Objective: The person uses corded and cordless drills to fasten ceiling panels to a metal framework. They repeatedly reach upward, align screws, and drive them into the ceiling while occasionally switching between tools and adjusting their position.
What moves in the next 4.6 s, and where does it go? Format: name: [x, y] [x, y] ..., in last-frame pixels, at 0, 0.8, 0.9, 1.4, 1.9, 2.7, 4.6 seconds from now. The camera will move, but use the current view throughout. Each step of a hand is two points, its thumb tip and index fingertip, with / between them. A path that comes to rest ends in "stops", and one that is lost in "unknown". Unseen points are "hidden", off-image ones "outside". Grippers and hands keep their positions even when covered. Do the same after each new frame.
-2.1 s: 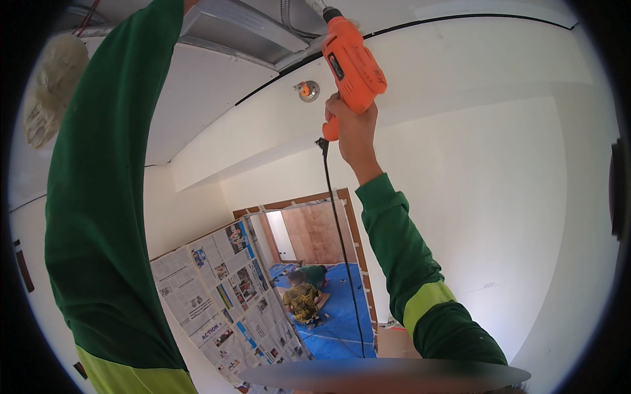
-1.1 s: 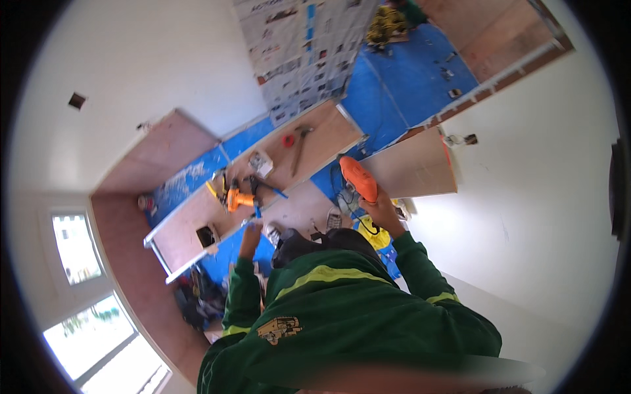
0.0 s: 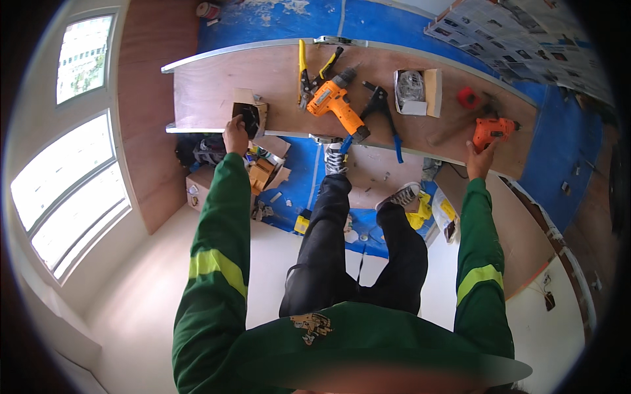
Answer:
yellow-orange cordless drill: [332, 98] [332, 98] [332, 98] [325, 97] [400, 232] [491, 322] hidden
left hand: [242, 121]/[240, 115] [241, 118]/[239, 115] [239, 120]/[238, 115] [219, 123]/[221, 122] [312, 150]/[313, 146] [540, 253]/[539, 253] unknown
right hand: [469, 140]/[497, 136] [379, 133]/[393, 120] [377, 133]/[394, 117] [335, 120]/[344, 105] [380, 236]/[397, 217] [466, 329]/[480, 307] unknown

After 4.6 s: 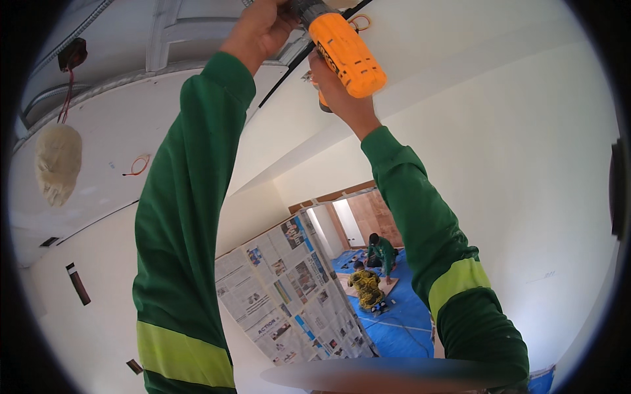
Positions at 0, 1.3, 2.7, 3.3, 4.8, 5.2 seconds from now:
yellow-orange cordless drill: [342, 51] [331, 35] [340, 30] [406, 130] [490, 332] [490, 343]
left hand: outside [188, 102]/[200, 98] [146, 308]/[150, 298] [162, 123]/[176, 109] [309, 1]/outside [313, 5]/outside
right hand: [309, 61]/[313, 61] [299, 44]/[303, 46] [312, 39]/[318, 36] [367, 133]/[369, 131] [469, 340]/[473, 336] [472, 351]/[478, 347]

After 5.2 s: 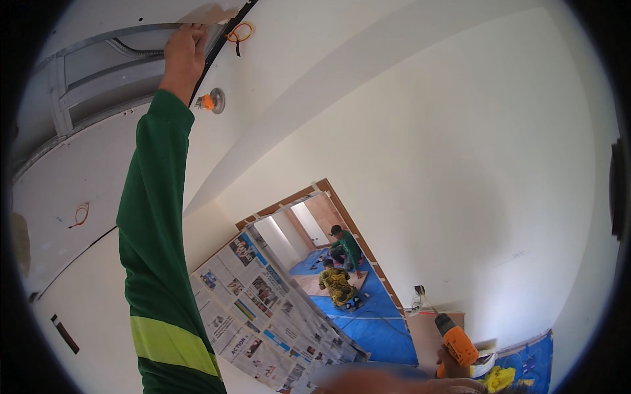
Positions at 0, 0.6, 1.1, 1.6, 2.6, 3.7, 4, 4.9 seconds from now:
yellow-orange cordless drill: [457, 343] [427, 342] [438, 337] [446, 347] [428, 351] [388, 364] outside outside
left hand: [198, 28]/[198, 17] [206, 29]/[198, 19] [220, 30]/[213, 21] [206, 28]/[201, 30] [219, 4]/[209, 4] [222, 44]/[207, 47] [304, 385]/[315, 376] unknown
right hand: [440, 353]/[445, 346] [422, 358]/[426, 352] [426, 360]/[427, 357] [429, 364]/[430, 362] [409, 369]/[408, 362] [378, 384]/[378, 378] outside outside

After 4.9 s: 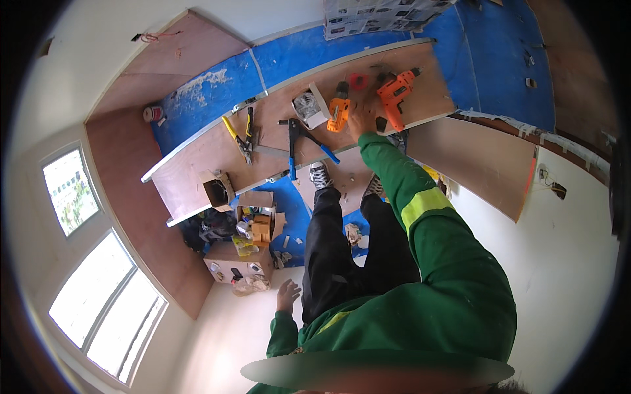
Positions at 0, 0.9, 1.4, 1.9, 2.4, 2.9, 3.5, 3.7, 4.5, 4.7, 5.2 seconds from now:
yellow-orange cordless drill: [339, 111] [345, 111] [347, 120] [367, 218] [426, 239] [464, 279] [467, 299] [457, 305] [552, 324] hidden hidden
left hand: [291, 281]/[291, 278] [219, 190]/[215, 187] [214, 193]/[212, 191] [252, 204]/[253, 199] [307, 175]/[310, 162] [403, 189]/[402, 183] [499, 233]/[501, 236] [494, 233]/[497, 237] unknown
right hand: [354, 118]/[353, 107] [356, 121]/[354, 100] [356, 129]/[363, 114] [369, 230]/[378, 220] [418, 252]/[425, 241] [453, 286]/[471, 273] [453, 302]/[465, 293] [446, 308]/[457, 297] [548, 323]/[565, 320] unknown

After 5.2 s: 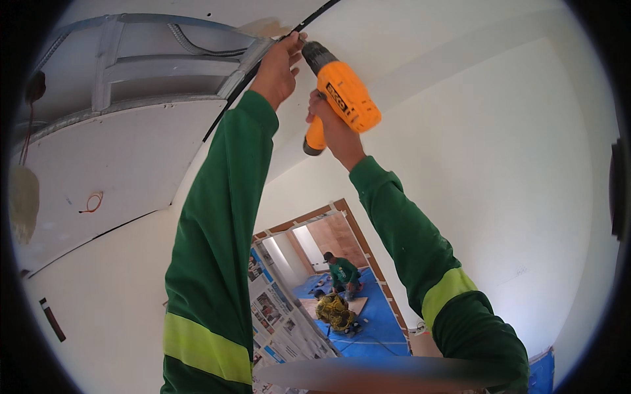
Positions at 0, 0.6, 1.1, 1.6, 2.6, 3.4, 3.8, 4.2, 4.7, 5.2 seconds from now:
yellow-orange cordless drill: [344, 94] [330, 77] [331, 74] [333, 73] [331, 71] stops
small dark screw: [298, 37] [291, 26] [289, 25] hidden hidden hidden hidden hidden hidden hidden
left hand: [295, 33]/[307, 37] [287, 26]/[297, 28] [286, 26]/[296, 26] [243, 26]/[228, 35] [251, 8]/[246, 12] [254, 7]/[241, 10] [252, 7]/[239, 10] [255, 6]/[243, 11] [254, 5]/[248, 8] [255, 5]/[250, 12]
right hand: [312, 101]/[312, 97] [300, 80]/[298, 79] [298, 76]/[299, 76] [298, 75]/[300, 77] [295, 73]/[298, 72] stops

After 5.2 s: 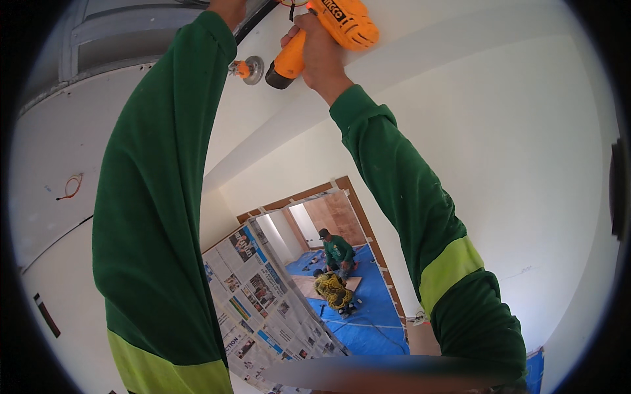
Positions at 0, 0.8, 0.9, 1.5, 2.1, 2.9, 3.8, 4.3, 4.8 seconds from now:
yellow-orange cordless drill: [341, 20] [344, 24] [343, 23] [341, 14] [344, 13] [343, 14] [443, 325] hidden hidden
left hand: outside outside outside outside outside outside [157, 72]/[159, 48] [131, 96]/[139, 62] [63, 218]/[56, 198]
right hand: [297, 20]/[298, 20] [298, 22]/[298, 23] [297, 22]/[298, 22] [299, 17]/[300, 19] [300, 17]/[302, 18] [300, 21]/[302, 21] [422, 324]/[423, 321] [366, 346]/[365, 343] [302, 390]/[301, 385]

